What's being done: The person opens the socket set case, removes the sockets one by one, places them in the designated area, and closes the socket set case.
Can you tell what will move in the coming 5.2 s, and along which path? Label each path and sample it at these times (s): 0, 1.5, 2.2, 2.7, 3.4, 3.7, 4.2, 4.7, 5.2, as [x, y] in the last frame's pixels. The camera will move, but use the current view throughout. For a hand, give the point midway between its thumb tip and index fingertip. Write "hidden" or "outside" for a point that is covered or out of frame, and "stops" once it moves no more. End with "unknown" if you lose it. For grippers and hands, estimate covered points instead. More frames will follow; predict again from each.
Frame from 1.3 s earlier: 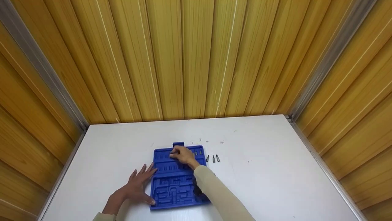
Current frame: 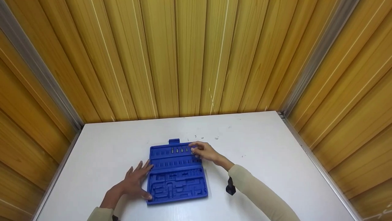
small metal bit socket: [192, 148] [217, 151] stops
right hand: [194, 150] [220, 153] [218, 155] [219, 151] [192, 154] [181, 153] [177, 150] stops

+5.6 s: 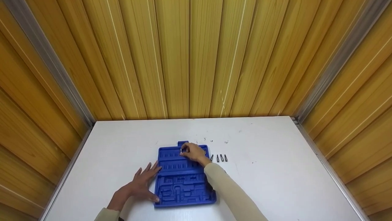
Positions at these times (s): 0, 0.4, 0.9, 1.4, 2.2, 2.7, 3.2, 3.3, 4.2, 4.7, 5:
small metal bit socket: [181, 150] [182, 150] [181, 152] [191, 147] [221, 148] [229, 152] [230, 157] stops
right hand: [184, 154] [185, 154] [184, 156] [192, 151] [222, 151] [232, 155] [232, 159] [232, 159] [222, 149] [199, 150] [189, 151]

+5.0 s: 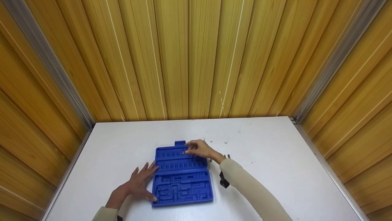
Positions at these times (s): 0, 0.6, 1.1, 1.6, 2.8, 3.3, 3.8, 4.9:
small metal bit socket: [183, 152] [184, 151] [183, 152] [181, 154] [206, 150] [218, 150] [227, 149] [234, 157]
right hand: [189, 151] [186, 153] [186, 154] [184, 156] [208, 152] [221, 151] [228, 151] [236, 159]

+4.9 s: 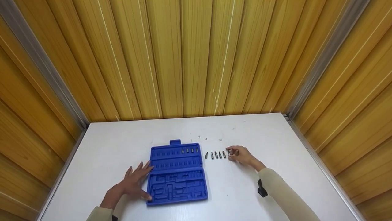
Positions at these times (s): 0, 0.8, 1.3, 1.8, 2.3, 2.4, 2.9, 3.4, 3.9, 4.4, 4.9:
small metal bit socket: [183, 151] [183, 151] [183, 151] [183, 151] [184, 149] [184, 149] [184, 149] [184, 148] [183, 149] [184, 148] [197, 146]
right hand: [231, 156] [231, 153] [215, 149] [195, 149] [186, 151] [186, 150] [186, 151] [186, 151] [186, 152] [187, 152] [199, 147]

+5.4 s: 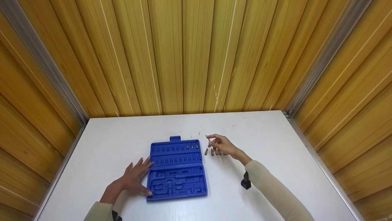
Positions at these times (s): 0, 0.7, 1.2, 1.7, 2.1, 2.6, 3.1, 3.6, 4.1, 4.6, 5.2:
small metal bit socket: [209, 141] [223, 144] [231, 148] [229, 150] stops
small metal bit socket: [187, 147] [187, 147] [187, 147] [187, 147] [187, 147] [187, 147] [188, 145] [188, 144] [188, 144] [188, 142] [195, 139]
right hand: [212, 143] [226, 146] [233, 150] [232, 153] [232, 147] [214, 146] [192, 145] [191, 147] [191, 147] [191, 146] [197, 141]

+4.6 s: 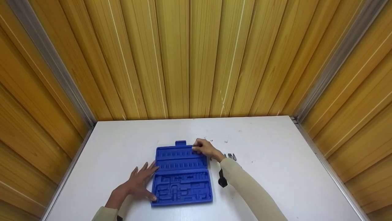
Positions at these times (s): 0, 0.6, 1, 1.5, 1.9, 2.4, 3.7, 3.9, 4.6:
small metal bit socket: [194, 147] [200, 144] [207, 147] [214, 150] [223, 150] [235, 151] [238, 156] [238, 157] hidden
right hand: [196, 151] [203, 146] [210, 149] [216, 152] [226, 153] [237, 154] [240, 159] [239, 157] [216, 152]

